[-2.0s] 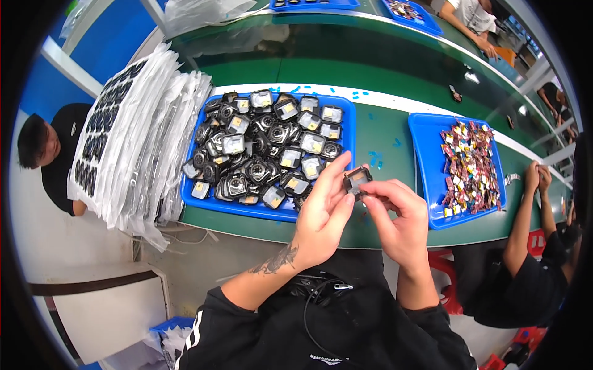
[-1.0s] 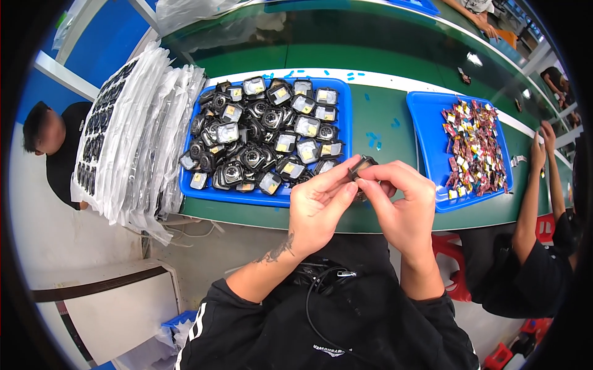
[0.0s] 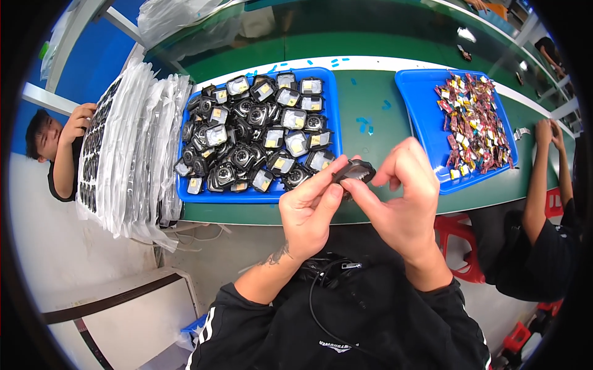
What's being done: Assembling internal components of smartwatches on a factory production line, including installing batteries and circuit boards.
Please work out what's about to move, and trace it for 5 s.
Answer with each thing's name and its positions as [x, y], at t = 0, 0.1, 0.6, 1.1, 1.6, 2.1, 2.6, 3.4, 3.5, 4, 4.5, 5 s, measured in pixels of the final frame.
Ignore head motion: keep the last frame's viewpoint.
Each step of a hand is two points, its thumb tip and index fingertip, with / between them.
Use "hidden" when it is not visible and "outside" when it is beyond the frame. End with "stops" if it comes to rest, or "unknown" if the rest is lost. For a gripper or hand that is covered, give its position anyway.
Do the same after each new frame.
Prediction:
black smartwatch case: [355, 172] [356, 172] [337, 147] [343, 159] [336, 176] [337, 182] [329, 171] [283, 148] [289, 125] [354, 36] [397, 31] [397, 31]
red circuit board with battery: hidden hidden [351, 177] [355, 195] [348, 191] [335, 192] [327, 187] [285, 156] [285, 135] [348, 34] [394, 27] [394, 27]
black smartwatch case: hidden hidden hidden hidden hidden hidden hidden hidden hidden hidden [279, 139] [260, 145]
left hand: [337, 185]/[341, 154] [335, 186]/[339, 157] [322, 167]/[308, 155] [344, 186]/[351, 158] [343, 193]/[349, 180] [346, 206]/[350, 196] [329, 203]/[345, 174] [327, 175]/[313, 131] [320, 169]/[306, 125] [301, 155]/[304, 122] [284, 140]/[283, 127] [261, 151]/[257, 137]
right hand: [357, 180]/[374, 179] [353, 179]/[378, 172] [337, 194]/[347, 174] [346, 205]/[355, 188] [368, 186]/[367, 178] [358, 197]/[363, 188] [353, 194]/[364, 157] [351, 157]/[352, 113] [351, 143]/[351, 101] [352, 49]/[367, 37] [447, 57]/[451, 63] [455, 102]/[458, 96]

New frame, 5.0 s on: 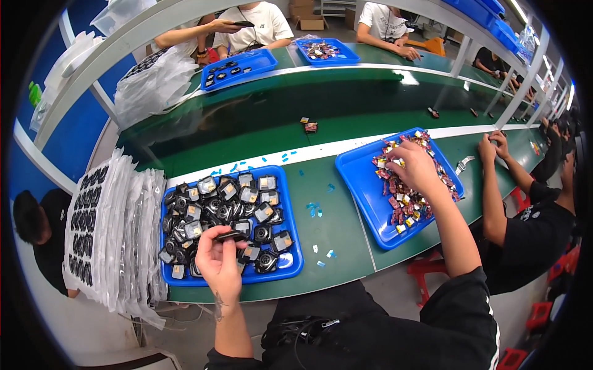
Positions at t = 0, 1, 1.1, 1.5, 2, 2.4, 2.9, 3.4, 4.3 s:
black smartwatch case: [231, 237] [276, 232] [287, 234] [325, 214] [313, 227] [299, 226] [294, 220] [304, 223] [308, 226]
red circuit board with battery: hidden [402, 167] [407, 170] [368, 243] [334, 238] [327, 241] [331, 243] [317, 237] [311, 252]
left hand: [232, 241]/[227, 230] [280, 237]/[270, 210] [288, 236]/[287, 215] [357, 242]/[353, 219] [338, 242]/[336, 235] [323, 239]/[328, 237] [298, 223]/[302, 200] [311, 237]/[295, 198] [310, 244]/[310, 216]
right hand: [392, 165]/[394, 158] [407, 165]/[406, 164] [411, 168]/[410, 167] [374, 224]/[379, 218] [346, 236]/[350, 234] [344, 226]/[335, 219] [341, 231]/[341, 222] [322, 233]/[315, 225] [316, 236]/[316, 230]

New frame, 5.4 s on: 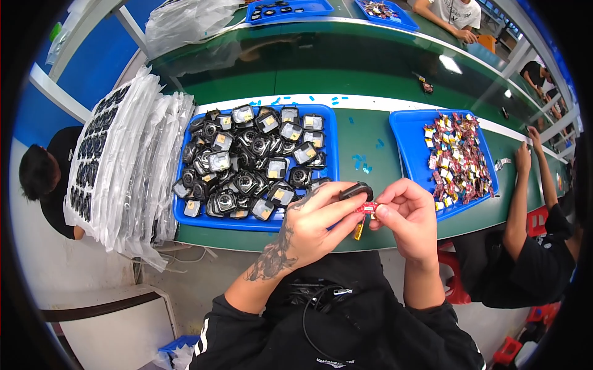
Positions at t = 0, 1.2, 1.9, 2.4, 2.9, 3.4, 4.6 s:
black smartwatch case: [357, 192] [364, 194] [351, 60] [381, 70] stops
red circuit board with battery: [366, 211] [362, 205] [349, 55] [378, 67] stops
black smartwatch case: hidden hidden hidden [273, 172] [313, 178] [339, 173] [352, 160]
red circuit board with battery: hidden hidden hidden hidden hidden [451, 149] [378, 169]
left hand: [354, 212]/[365, 193] [358, 215]/[365, 194] [291, 178]/[279, 171] [291, 178]/[294, 169] [308, 179]/[311, 171] [337, 185]/[354, 180] [374, 177]/[375, 172]
right hand: [378, 210]/[380, 201] [367, 209]/[382, 181] [341, 66]/[347, 63] [323, 102]/[319, 107] [400, 141]/[403, 138] [453, 145]/[458, 146] [396, 184]/[394, 174]

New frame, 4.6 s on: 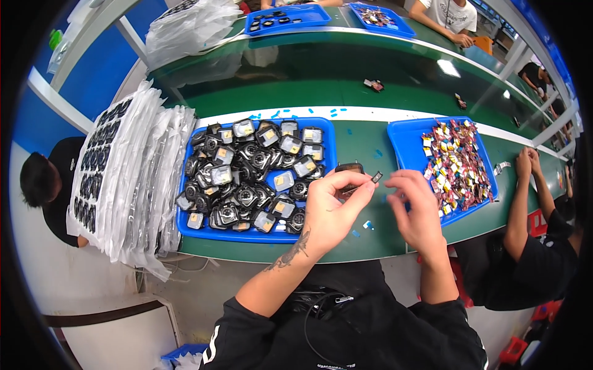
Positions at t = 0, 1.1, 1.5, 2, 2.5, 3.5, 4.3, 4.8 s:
black smartwatch case: [349, 173] [350, 180] [348, 193] [354, 193] [351, 194] [342, 198] [339, 218] [343, 206]
red circuit board with battery: [374, 180] [359, 195] [360, 200] [348, 221] [347, 223] [355, 214] [349, 220] [349, 219]
left hand: [371, 189]/[372, 184] [348, 198]/[338, 154] [344, 205]/[348, 180] [345, 208]/[350, 187] [342, 212]/[348, 192] [331, 210]/[331, 185] [342, 228]/[342, 223] [342, 226]/[346, 202]
right hand: [394, 194]/[391, 184] [363, 196]/[364, 189] [363, 199]/[365, 192] [357, 207]/[360, 202] [355, 210]/[357, 205] [361, 217]/[366, 207] [358, 228]/[361, 214] [353, 222]/[368, 198]

